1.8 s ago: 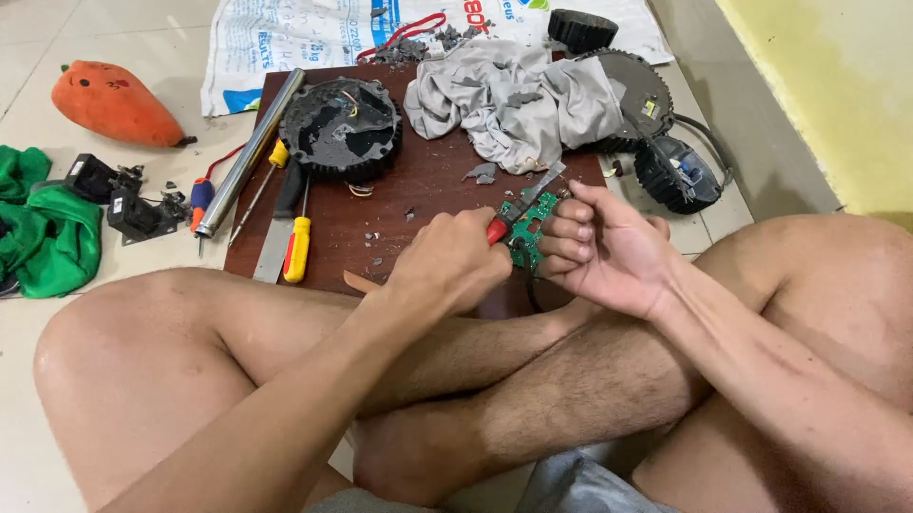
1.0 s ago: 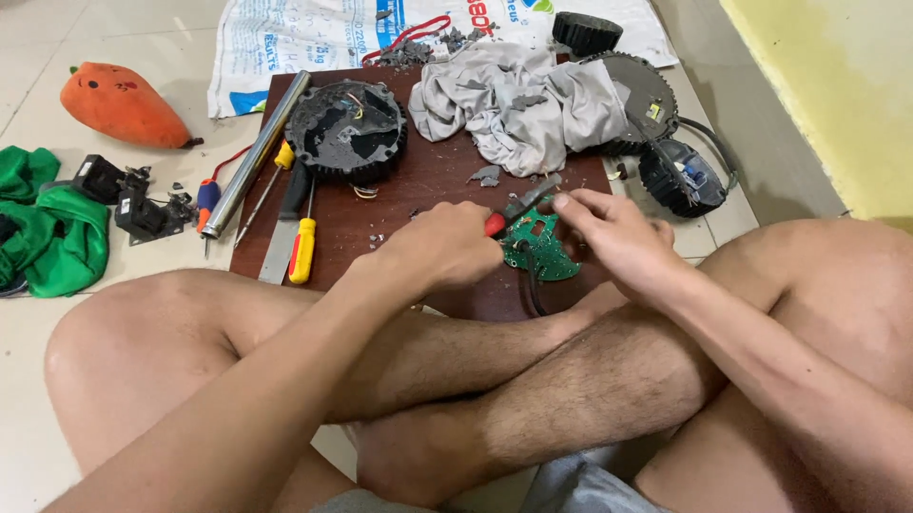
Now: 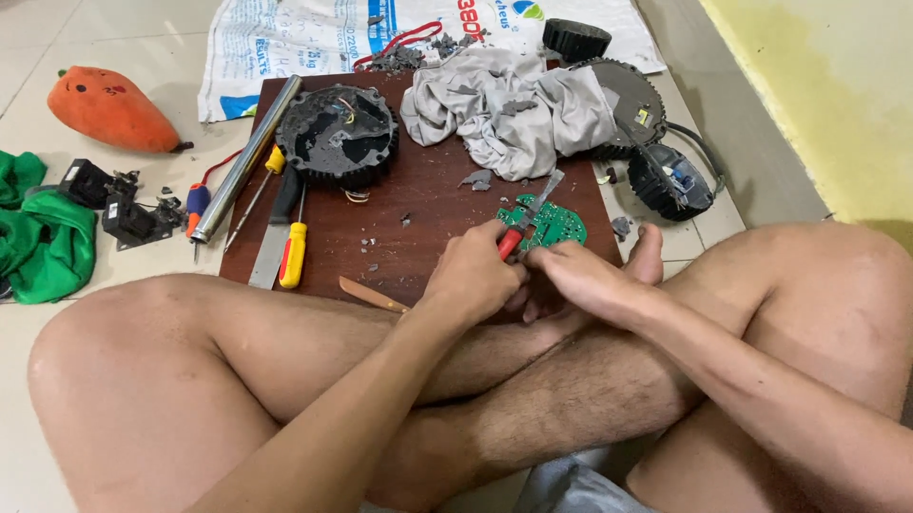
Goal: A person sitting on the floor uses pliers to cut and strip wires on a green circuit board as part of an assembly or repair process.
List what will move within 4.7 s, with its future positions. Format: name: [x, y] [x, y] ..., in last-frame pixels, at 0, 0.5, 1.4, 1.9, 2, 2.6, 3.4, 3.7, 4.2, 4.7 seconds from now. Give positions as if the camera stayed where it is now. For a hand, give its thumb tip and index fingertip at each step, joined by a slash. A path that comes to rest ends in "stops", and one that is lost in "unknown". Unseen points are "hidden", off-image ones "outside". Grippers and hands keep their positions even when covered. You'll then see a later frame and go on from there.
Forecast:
red-handled pliers: [516, 231] [495, 233] [477, 240] [481, 241] [481, 241] [477, 238] [496, 255] [488, 248] [467, 256] [500, 247]
small component with copper wire: hidden hidden [541, 225] [540, 219] [541, 218] [540, 219] [543, 196] [548, 215] [534, 234] [544, 218]
left hand: [520, 272]/[512, 259] [515, 250]/[512, 260] [459, 255]/[449, 248] [462, 258]/[454, 249] [462, 255]/[454, 246] [457, 246]/[448, 239] [526, 262]/[519, 282] [479, 289]/[465, 291] [437, 261]/[432, 255] [486, 283]/[467, 272]
right hand: [586, 217]/[528, 285] [533, 228]/[523, 221] [547, 226]/[539, 237] [544, 221]/[545, 234] [549, 221]/[543, 234] [547, 222]/[542, 238] [557, 200]/[561, 207] [562, 215]/[550, 230] [537, 231]/[549, 268] [548, 237]/[570, 242]

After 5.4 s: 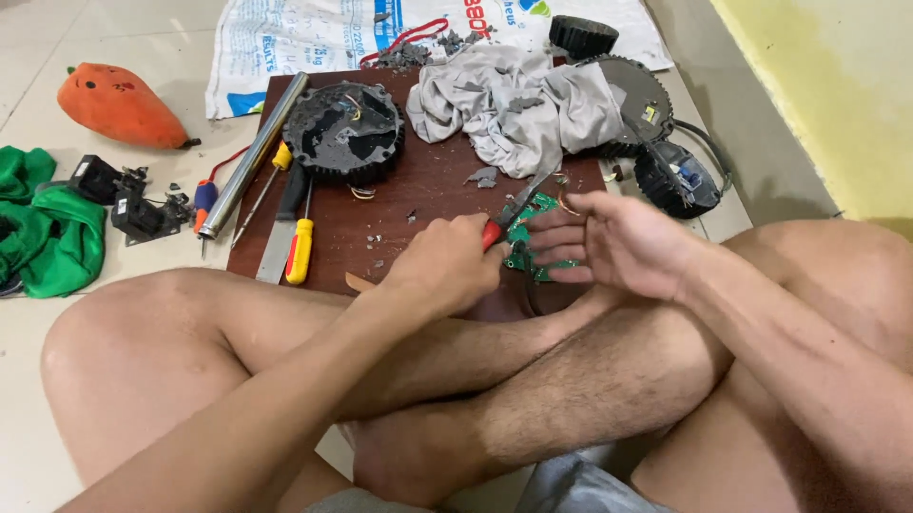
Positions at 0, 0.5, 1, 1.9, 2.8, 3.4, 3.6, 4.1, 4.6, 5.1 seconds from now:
red-handled pliers: [498, 228] [483, 243] [460, 236] [484, 245] [479, 228] [490, 239] [493, 242] [480, 239] [491, 242] [519, 239]
small component with copper wire: [562, 192] [571, 214] [559, 225] [558, 223] [575, 202] [567, 209] [566, 209] [551, 219] [544, 203] [551, 185]
left hand: [498, 249]/[483, 252] [477, 261]/[475, 251] [453, 257]/[449, 253] [468, 267]/[479, 235] [472, 250]/[466, 239] [478, 258]/[473, 252] [481, 261]/[473, 252] [455, 252]/[453, 240] [476, 262]/[463, 259] [552, 240]/[549, 267]
right hand: [571, 198]/[532, 223] [577, 193]/[566, 236] [566, 207]/[559, 250] [565, 228]/[594, 240] [589, 184]/[610, 215] [584, 190]/[606, 219] [584, 191]/[606, 220] [556, 215]/[552, 242] [542, 212]/[568, 249] [566, 193]/[579, 206]

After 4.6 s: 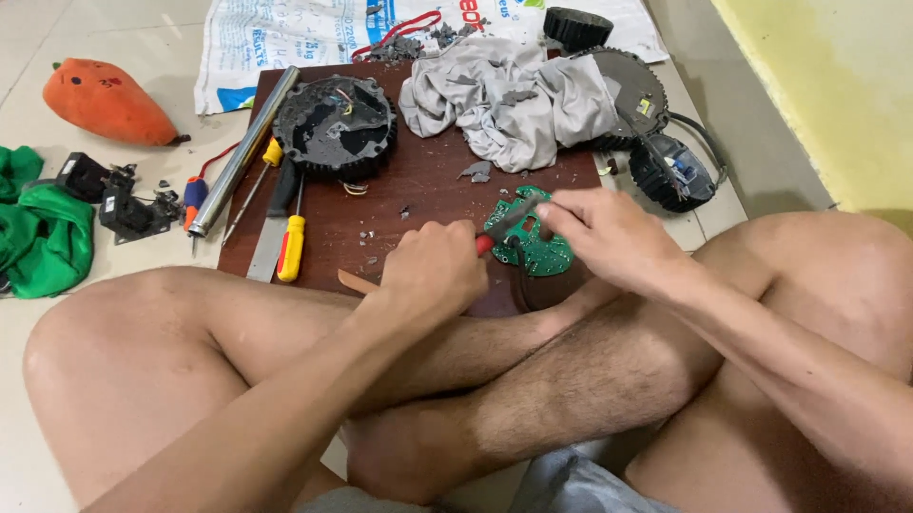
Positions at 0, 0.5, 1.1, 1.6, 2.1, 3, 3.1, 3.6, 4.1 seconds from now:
red-handled pliers: [488, 239] [517, 237] [483, 236] [473, 248] [492, 240] [496, 242] [503, 245] [489, 254] [412, 229]
small component with copper wire: [542, 200] [549, 181] [562, 208] [552, 213] [551, 197] [546, 205] [548, 207] [551, 210] hidden
left hand: [473, 260]/[460, 256] [551, 238]/[547, 265] [468, 259]/[467, 246] [459, 272]/[453, 259] [498, 269]/[486, 280] [519, 269]/[496, 285] [518, 269]/[509, 282] [515, 253]/[520, 275] [430, 208]/[431, 226]
right hand: [540, 209]/[566, 247] [564, 190]/[577, 202] [569, 215]/[565, 231] [560, 211]/[569, 227] [553, 207]/[566, 221] [546, 201]/[538, 201] [549, 198]/[545, 204] [555, 210]/[549, 213] [527, 255]/[522, 249]

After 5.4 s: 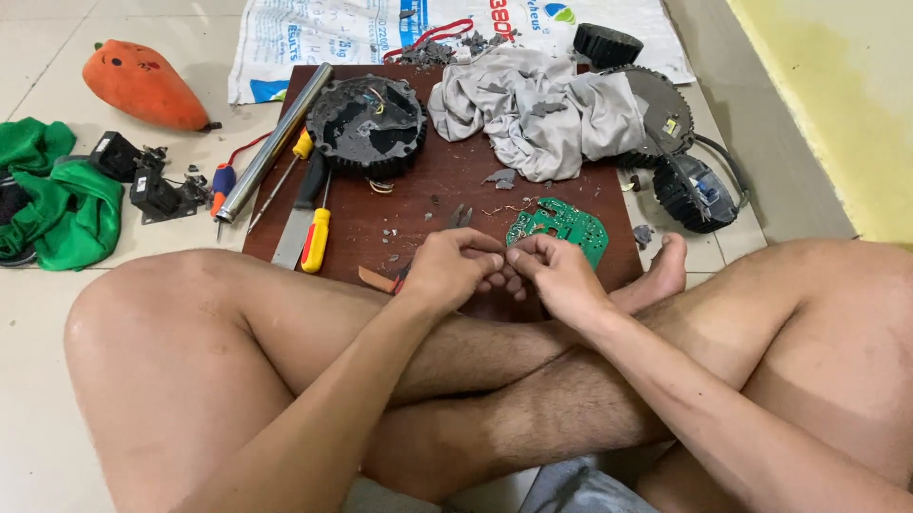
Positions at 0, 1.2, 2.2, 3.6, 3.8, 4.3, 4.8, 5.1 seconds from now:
red-handled pliers: [448, 242] [448, 242] [460, 238] [461, 241] [467, 244] [482, 245] [472, 249] [466, 250]
left hand: [499, 267]/[504, 251] [470, 244]/[472, 249] [478, 251]/[472, 253] [446, 254]/[440, 223] [464, 254]/[450, 236] [475, 273]/[465, 280] [466, 279]/[460, 284] [443, 266]/[437, 267]
right hand: [513, 256]/[507, 257] [749, 179]/[745, 167] [604, 141]/[603, 136] [544, 286]/[537, 246] stops

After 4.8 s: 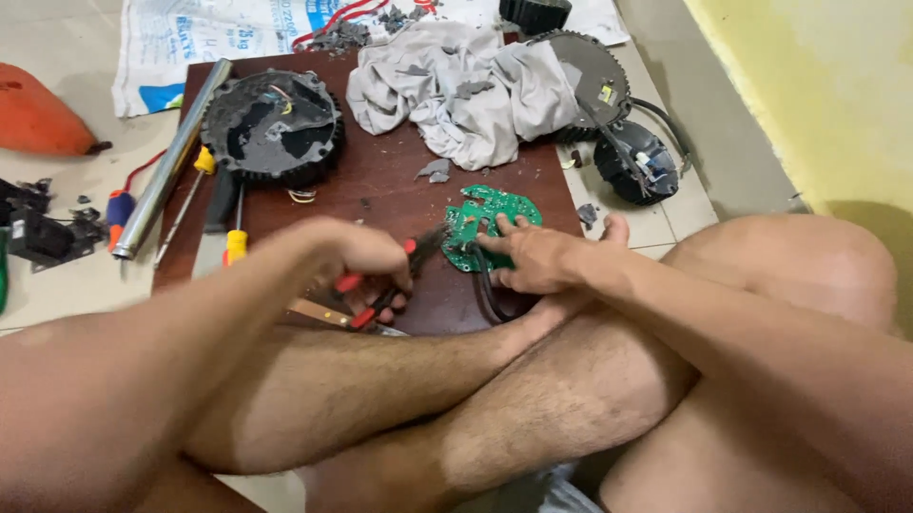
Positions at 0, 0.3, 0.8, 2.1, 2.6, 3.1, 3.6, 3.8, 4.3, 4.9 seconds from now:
red-handled pliers: [408, 256] [408, 254] [408, 259] [424, 283] [441, 282] [426, 245] [419, 248] [429, 254] [429, 268] [447, 278]
green circuit board with black cable: [491, 227] [491, 227] [491, 227] [484, 205] [476, 198] [486, 209] [489, 213] [486, 216] [484, 211] [487, 207]
left hand: [408, 287]/[404, 292] [386, 273]/[382, 272] [380, 269]/[380, 264] [447, 288]/[447, 299] [465, 286]/[465, 298] [415, 288]/[400, 294] [408, 249]/[393, 242] [405, 259]/[401, 257] [451, 274]/[444, 285] [469, 278]/[469, 291]
right hand: [492, 287]/[478, 245] [498, 285]/[481, 240] [496, 284]/[482, 239] [514, 238]/[482, 223] [513, 224]/[482, 214] [502, 252]/[500, 184] [503, 260]/[500, 197] [501, 261]/[500, 198] [494, 261]/[501, 200] [495, 257]/[502, 197]

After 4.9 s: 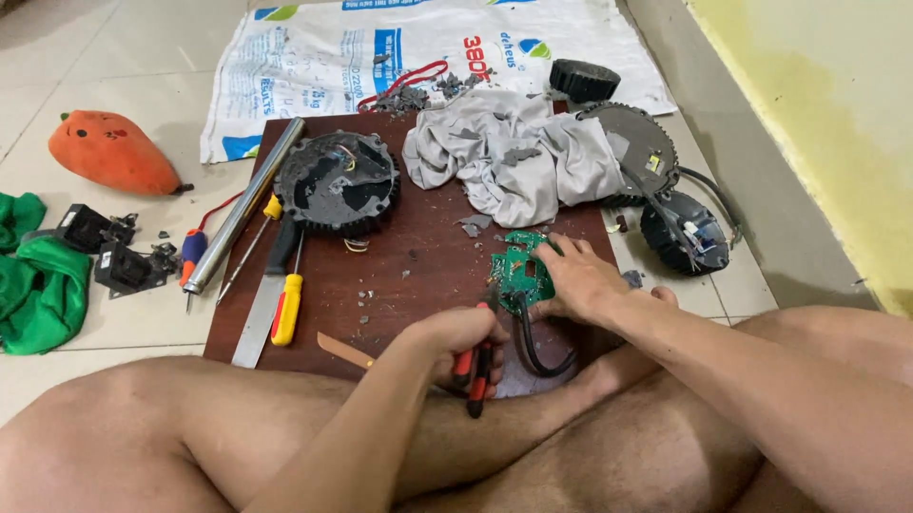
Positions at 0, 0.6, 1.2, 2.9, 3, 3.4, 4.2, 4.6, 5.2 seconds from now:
red-handled pliers: [479, 335] [464, 311] [486, 308] [476, 300] [472, 309] [492, 311] [504, 305] [451, 286] [469, 296]
left hand: [501, 336]/[501, 350] [445, 320]/[442, 323] [486, 337]/[453, 325] [466, 299]/[454, 301] [504, 308]/[489, 315] [520, 309]/[506, 318] [503, 336]/[488, 321] [431, 294]/[426, 272] [460, 324]/[447, 317]

